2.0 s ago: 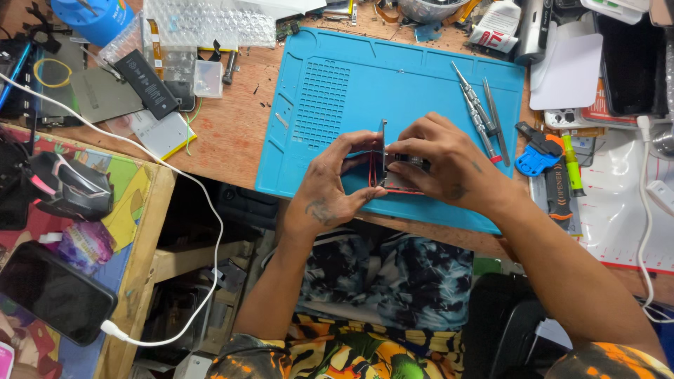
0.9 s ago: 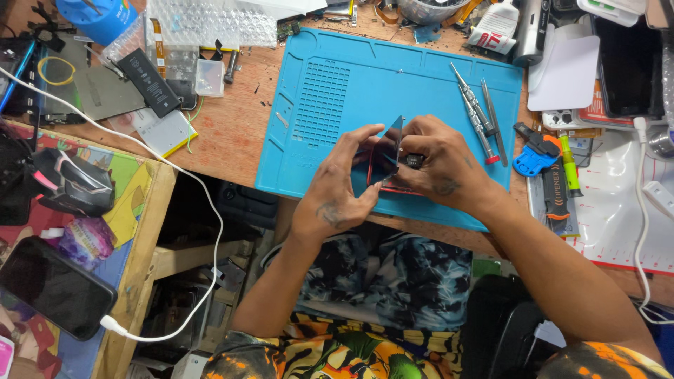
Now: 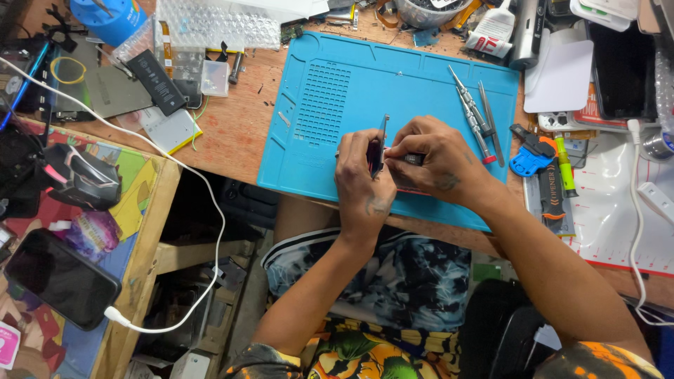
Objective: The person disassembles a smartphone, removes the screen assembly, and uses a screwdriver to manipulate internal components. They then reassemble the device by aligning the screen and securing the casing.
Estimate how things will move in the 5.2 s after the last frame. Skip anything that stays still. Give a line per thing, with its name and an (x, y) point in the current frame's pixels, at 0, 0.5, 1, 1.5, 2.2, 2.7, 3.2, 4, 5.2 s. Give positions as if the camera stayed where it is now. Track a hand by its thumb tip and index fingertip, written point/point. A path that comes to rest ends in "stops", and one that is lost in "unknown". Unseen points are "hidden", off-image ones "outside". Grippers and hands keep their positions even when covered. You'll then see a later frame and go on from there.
silver screwdriver with red cap: (475, 125) (468, 122) (461, 112) (451, 100) (427, 92) (364, 43) (277, 40) (333, 27) (434, 115)
left hand: (381, 157)/(381, 142) (379, 162)/(380, 143) (380, 160)/(378, 144) (378, 160)/(376, 140) (375, 161)/(373, 141) (389, 158)/(365, 133) (372, 168)/(367, 131) (375, 164)/(365, 133) (380, 146)/(376, 130)
right hand: (390, 167)/(389, 158) (471, 153)/(488, 131) (488, 138)/(474, 131) (448, 144)/(447, 110) (431, 87)/(441, 81) (362, 61)/outside (292, 66)/(284, 5) (337, 49)/outside (425, 128)/(444, 96)

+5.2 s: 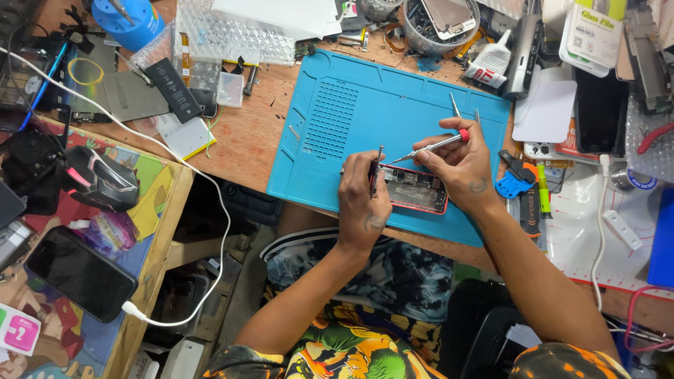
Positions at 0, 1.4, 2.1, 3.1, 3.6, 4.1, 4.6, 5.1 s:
silver screwdriver with red cap: (433, 146) (432, 148) (433, 153) (398, 158) (397, 156) (396, 157) (406, 148) (360, 81)
left hand: (383, 170)/(380, 156) (384, 171)/(382, 155) (384, 171)/(382, 157) (376, 174)/(379, 162) (378, 172)/(378, 161) (377, 175)/(379, 160) (378, 181)/(379, 161) (378, 192)/(380, 160)
right hand: (423, 154)/(441, 126) (423, 156)/(442, 128) (417, 161)/(443, 129) (384, 165)/(386, 132) (391, 165)/(389, 130) (388, 169)/(391, 138) (397, 159)/(407, 126) (348, 89)/(364, 59)

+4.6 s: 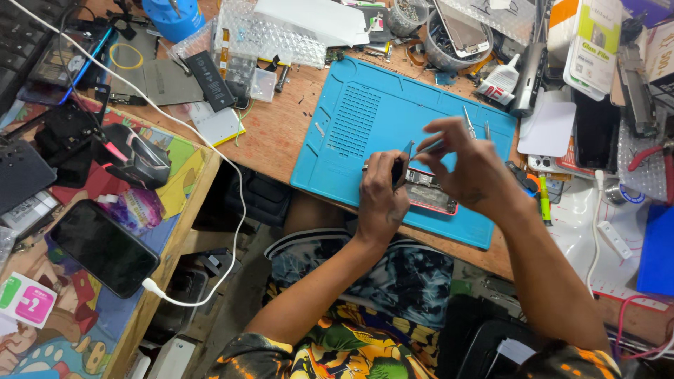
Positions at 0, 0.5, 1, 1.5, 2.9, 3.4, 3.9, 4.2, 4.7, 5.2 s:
silver screwdriver with red cap: (431, 148) (390, 85) (372, 86) (448, 98) (464, 163) (464, 164) (466, 164) (461, 165) (436, 160) (438, 156)
right hand: (420, 159)/(434, 128) (377, 92)/(396, 64) (362, 93)/(376, 71) (435, 102)/(462, 79) (455, 163)/(473, 148) (455, 163)/(474, 148) (453, 165)/(476, 149) (446, 171)/(470, 148) (418, 167)/(430, 139) (428, 160)/(436, 140)

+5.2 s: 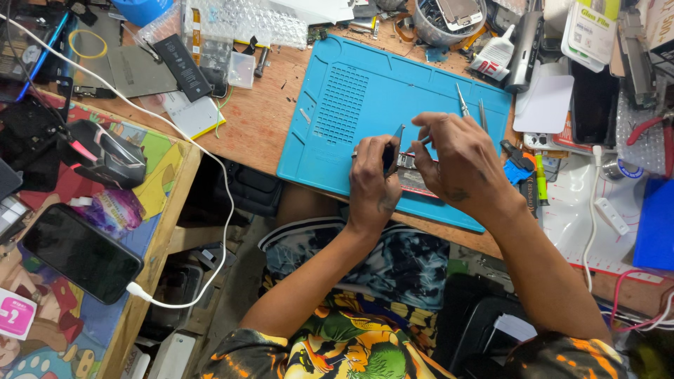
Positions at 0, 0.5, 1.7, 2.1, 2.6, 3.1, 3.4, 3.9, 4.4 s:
red smartphone body: (413, 177) (413, 177) (413, 177) (413, 177) (413, 177) (432, 179) stops
black phone screen assembly: (392, 153) (391, 154) (398, 154) (395, 154) (390, 155) (403, 155) (412, 155) stops
silver screwdriver with red cap: (423, 142) (419, 146) (345, 63) (388, 65) (487, 132) (476, 150) (465, 155) stops
left hand: (391, 167)/(394, 147) (394, 163)/(394, 147) (389, 163)/(389, 148) (392, 169)/(390, 141) (396, 163)/(394, 144) (407, 195)/(411, 142) stops
right hand: (414, 147)/(421, 125) (407, 154)/(422, 134) (336, 69)/(351, 49) (373, 67)/(398, 46) (481, 129)/(508, 116) (469, 148)/(489, 133) (456, 152)/(477, 138) stops

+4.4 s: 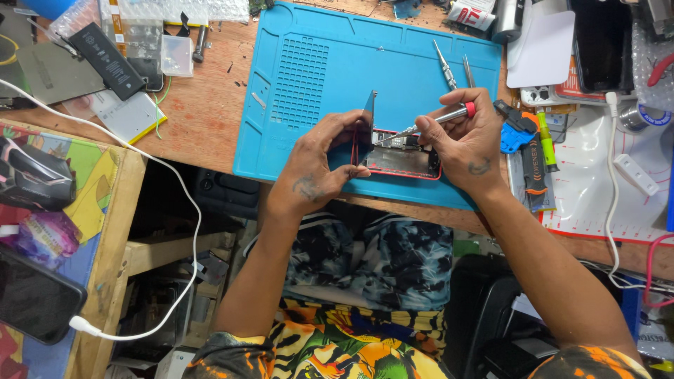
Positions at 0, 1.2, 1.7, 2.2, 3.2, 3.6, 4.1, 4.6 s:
red smartphone body: (398, 155) (396, 155) (396, 156) (397, 154) (412, 158) (411, 162) stops
silver screwdriver with red cap: (432, 122) (433, 123) (434, 124) (435, 120) (447, 110) (444, 114) (447, 112) (451, 113)
left hand: (374, 178)/(367, 114) (374, 179)/(367, 116) (373, 177)/(365, 112) (369, 164)/(361, 113) (389, 131)/(381, 114) (393, 126)/(386, 120) stops
right hand: (422, 121)/(445, 102) (423, 123)/(445, 102) (425, 123)/(447, 102) (427, 119)/(450, 101) (448, 109)/(466, 88) (448, 111)/(462, 92) (450, 109)/(467, 90) (446, 112)/(471, 91)

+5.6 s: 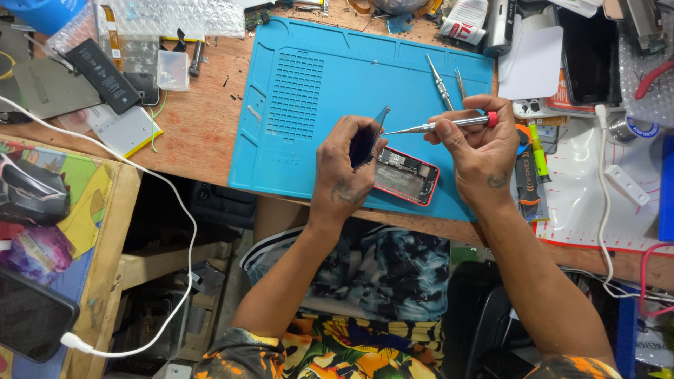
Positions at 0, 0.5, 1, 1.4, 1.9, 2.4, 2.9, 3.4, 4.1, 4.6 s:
red smartphone body: (403, 175) (402, 176) (402, 176) (402, 175) (401, 175) (400, 176) (399, 176) (397, 177) (388, 180) (387, 180)
silver screwdriver with red cap: (445, 125) (445, 126) (445, 126) (445, 126) (448, 135) (434, 143) (431, 143) (418, 148) (388, 138) (388, 143)
left hand: (387, 140)/(377, 133) (385, 142)/(378, 135) (383, 142)/(378, 136) (383, 144)/(377, 135) (370, 158)/(375, 129) (364, 169)/(377, 131) (365, 169)/(376, 131) (368, 169)/(377, 131) (361, 165)/(371, 122) (361, 161)/(370, 121)

